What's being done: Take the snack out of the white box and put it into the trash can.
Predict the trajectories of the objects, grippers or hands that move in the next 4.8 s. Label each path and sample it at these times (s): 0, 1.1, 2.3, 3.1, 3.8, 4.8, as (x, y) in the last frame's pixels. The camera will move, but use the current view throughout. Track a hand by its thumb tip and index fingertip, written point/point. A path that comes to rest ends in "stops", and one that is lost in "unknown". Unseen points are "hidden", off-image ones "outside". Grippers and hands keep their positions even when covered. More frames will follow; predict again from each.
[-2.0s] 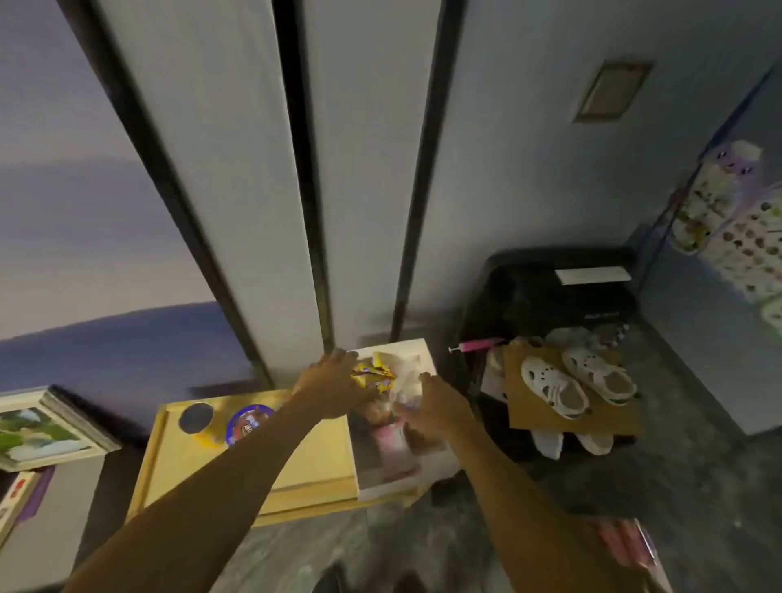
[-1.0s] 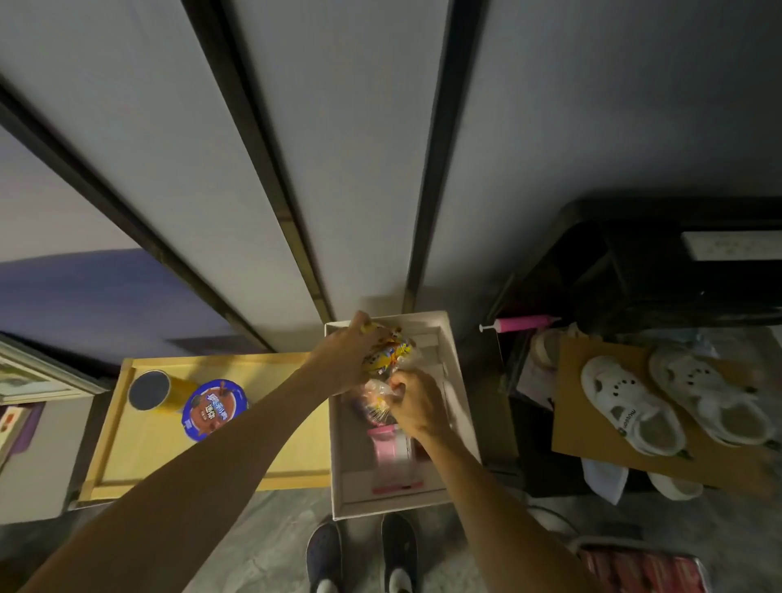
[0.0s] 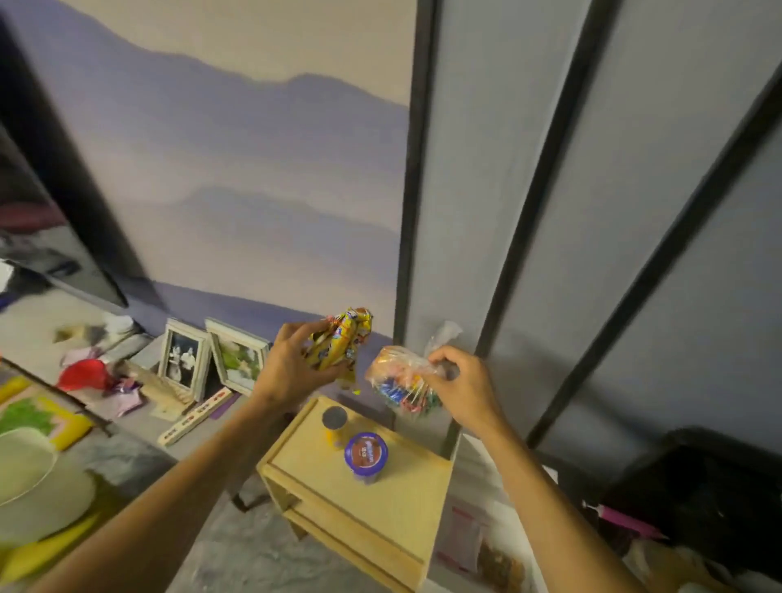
yellow snack packets: (338, 339) outside outside outside hidden hidden
clear bag of colorful candy: (404, 379) outside (10, 467) outside hidden hidden
left hand: (344, 370)/(328, 321) outside outside outside outside (94, 507)/(190, 393)
right hand: (424, 373)/(429, 365) outside (18, 466)/(17, 459) outside outside outside

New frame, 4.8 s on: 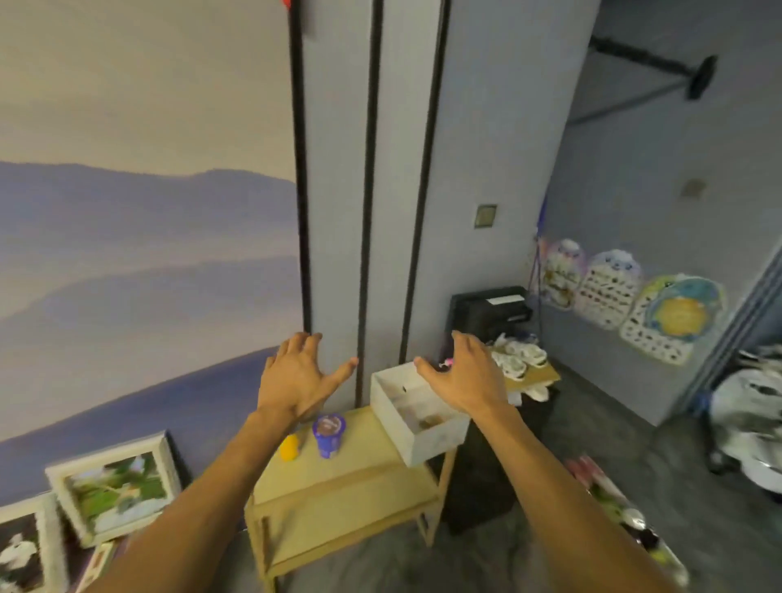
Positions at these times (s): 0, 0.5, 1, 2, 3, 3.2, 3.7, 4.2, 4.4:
pink snack packet: hidden (420, 422) (420, 422) (412, 425) (394, 320) (363, 317) (177, 439) outside outside
clear packet of brown snacks: (429, 422) (429, 422) (429, 422) (431, 434) (422, 323) (401, 310) (240, 393) outside outside
left hand: (357, 357)/(319, 337) (456, 343)/(426, 333) (437, 360)/(409, 358) (427, 424)/(402, 422) (402, 330)/(380, 316) (369, 331)/(339, 314) (187, 450)/(110, 442) outside outside
right hand: (415, 355)/(455, 330) (477, 351)/(498, 346) (443, 368)/(458, 362) (436, 439)/(432, 426) (419, 329)/(421, 327) (391, 315)/(395, 313) (218, 406)/(229, 396) outside outside

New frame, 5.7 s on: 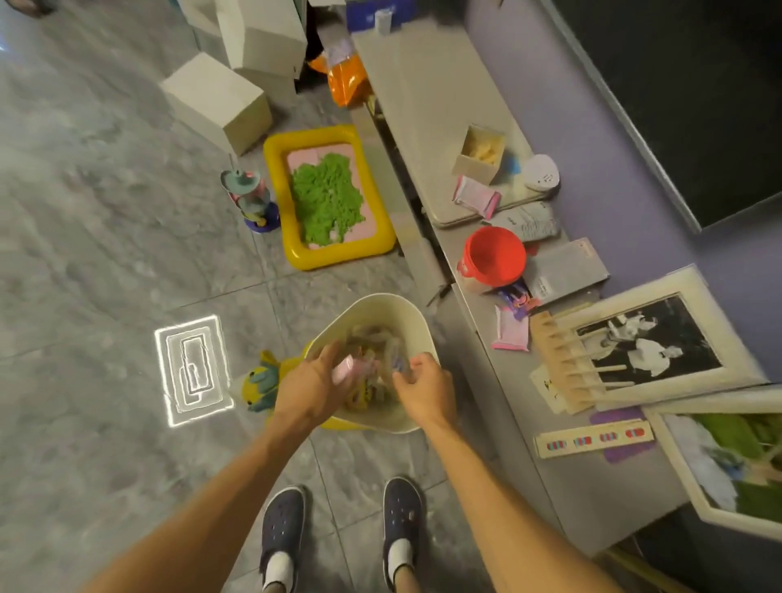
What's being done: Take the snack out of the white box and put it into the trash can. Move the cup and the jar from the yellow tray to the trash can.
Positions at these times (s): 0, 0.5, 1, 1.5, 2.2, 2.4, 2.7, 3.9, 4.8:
pink snack packet: (347, 370) (353, 403) stops
clear packet of brown snacks: (391, 364) (392, 391) stops
left hand: (364, 367)/(340, 336) (304, 137)/(214, 67) unknown
right hand: (394, 373)/(406, 364) (440, 166)/(520, 100) unknown

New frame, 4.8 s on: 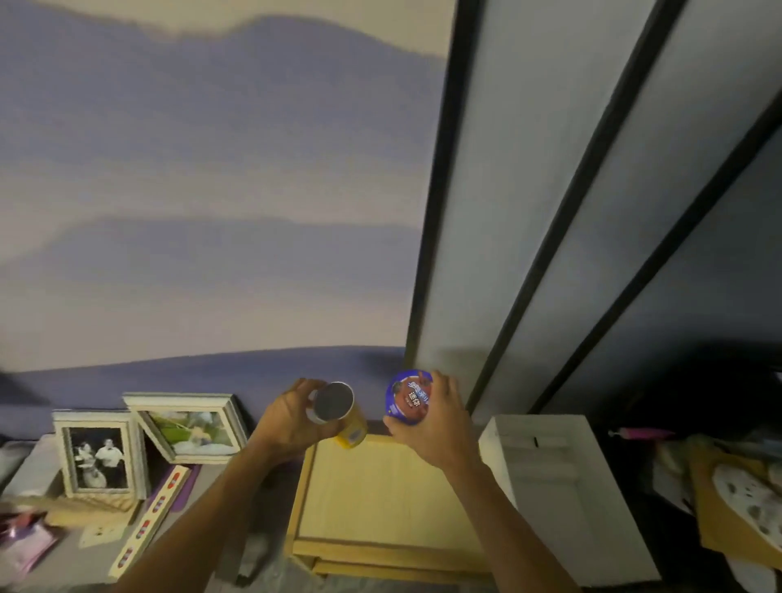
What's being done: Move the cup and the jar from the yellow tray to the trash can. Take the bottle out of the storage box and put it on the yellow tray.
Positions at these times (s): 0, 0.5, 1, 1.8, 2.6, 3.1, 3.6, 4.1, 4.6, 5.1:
yellow jar with dark lid: (338, 412) (168, 415) outside outside outside outside outside hidden hidden hidden
blue snack cup: (411, 399) (281, 357) outside outside outside outside outside hidden hidden hidden
left hand: (348, 425)/(329, 385) (176, 420)/(144, 371) outside outside outside outside outside unknown
right hand: (384, 418)/(427, 373) (254, 391)/(298, 312) outside outside outside outside outside outside outside outside

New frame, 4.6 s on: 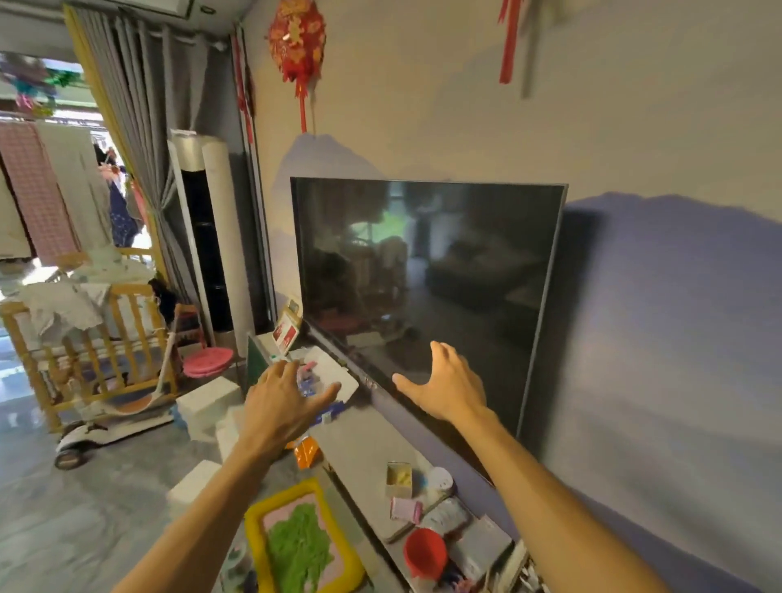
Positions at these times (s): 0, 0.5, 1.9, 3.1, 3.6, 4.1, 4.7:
left hand: (345, 380)/(303, 360) (475, 468)/(438, 415) unknown
right hand: (394, 372)/(436, 335) (574, 510)/(670, 493) unknown

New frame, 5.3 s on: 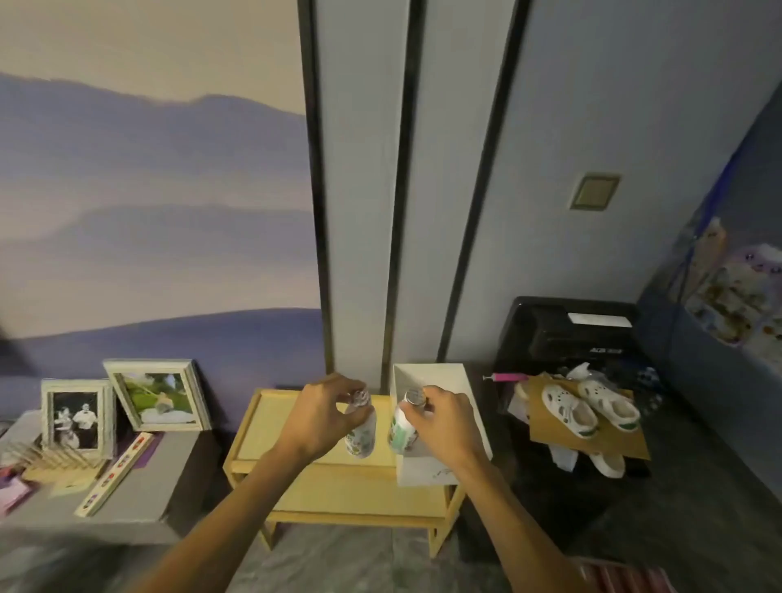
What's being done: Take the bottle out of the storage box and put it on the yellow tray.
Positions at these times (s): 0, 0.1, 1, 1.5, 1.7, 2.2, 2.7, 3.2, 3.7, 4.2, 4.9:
small white drink bottle: (359, 427) (343, 414) (349, 377) (350, 395) (352, 394) (349, 396) (349, 396) (349, 396) (349, 396) hidden hidden
small white drink bottle: (406, 422) (384, 411) (369, 384) (367, 392) (368, 393) (366, 396) (366, 396) (366, 396) (366, 396) hidden hidden
left hand: (369, 409)/(366, 390) (351, 398)/(349, 382) (351, 378)/(351, 372) (353, 397)/(352, 389) (355, 396)/(354, 387) (351, 337)/(334, 319) (355, 306)/(345, 279) (490, 426)/(479, 379) outside/(648, 586) outside outside
right hand: (403, 402)/(412, 400) (383, 391)/(392, 392) (363, 381)/(369, 383) (362, 388)/(371, 383) (361, 390)/(371, 385) (370, 335)/(394, 323) (397, 320)/(450, 308) (548, 484)/(635, 510) outside outside outside

